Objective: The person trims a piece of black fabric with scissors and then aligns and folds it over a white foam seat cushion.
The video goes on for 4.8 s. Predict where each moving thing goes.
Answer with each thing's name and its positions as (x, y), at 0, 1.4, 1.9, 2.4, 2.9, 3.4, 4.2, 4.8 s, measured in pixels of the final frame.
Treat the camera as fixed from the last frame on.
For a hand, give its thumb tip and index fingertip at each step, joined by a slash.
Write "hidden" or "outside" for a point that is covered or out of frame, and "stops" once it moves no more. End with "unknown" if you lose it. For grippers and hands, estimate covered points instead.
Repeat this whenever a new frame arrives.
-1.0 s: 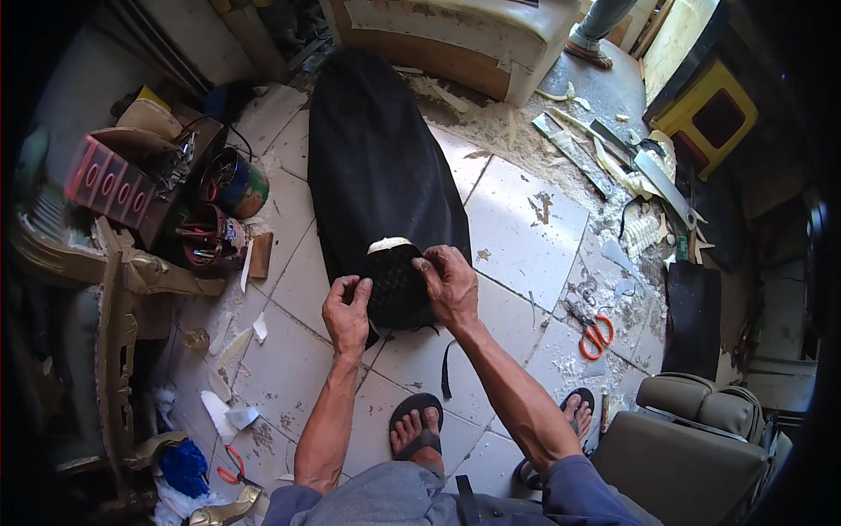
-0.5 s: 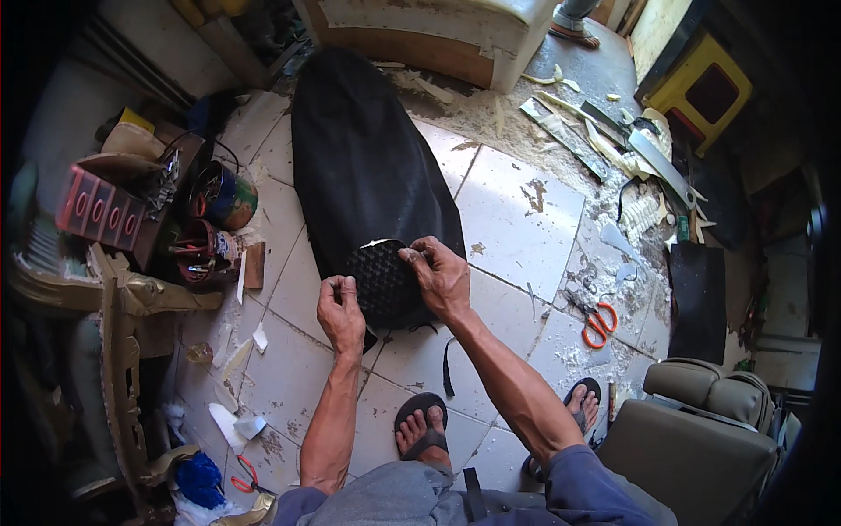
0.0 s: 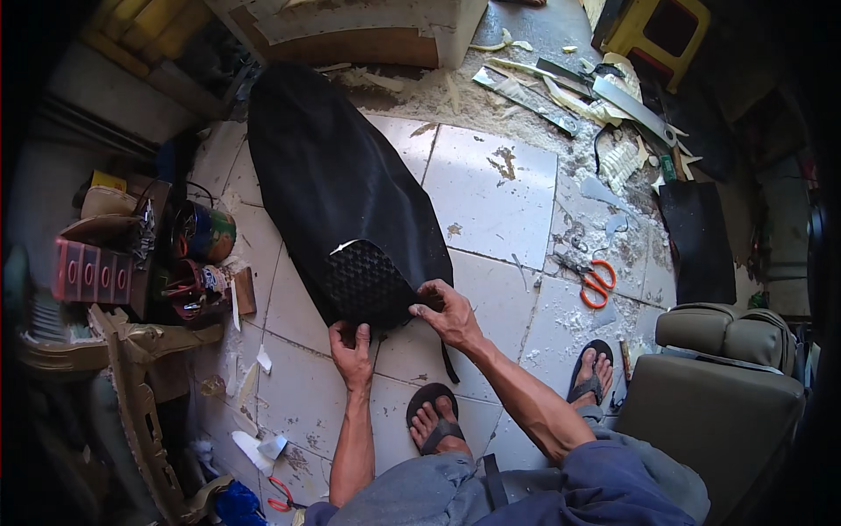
large black fabric cover: (339, 184) (343, 188) (340, 187) (341, 190) (331, 183) (357, 230) (353, 230) (299, 75)
left hand: (362, 324)/(350, 322) (366, 304)/(379, 282) (388, 317)/(378, 283) (373, 259)/(342, 219) (389, 303)/(363, 261) (405, 360)/(403, 347) (347, 362)/(346, 357) (185, 36)/(188, 31)
right hand: (415, 305)/(422, 292) (417, 301)/(422, 291) (419, 302)/(423, 290) (426, 296)/(430, 282) (372, 228)/(373, 204) (466, 287)/(480, 273) (437, 379)/(432, 310) outside

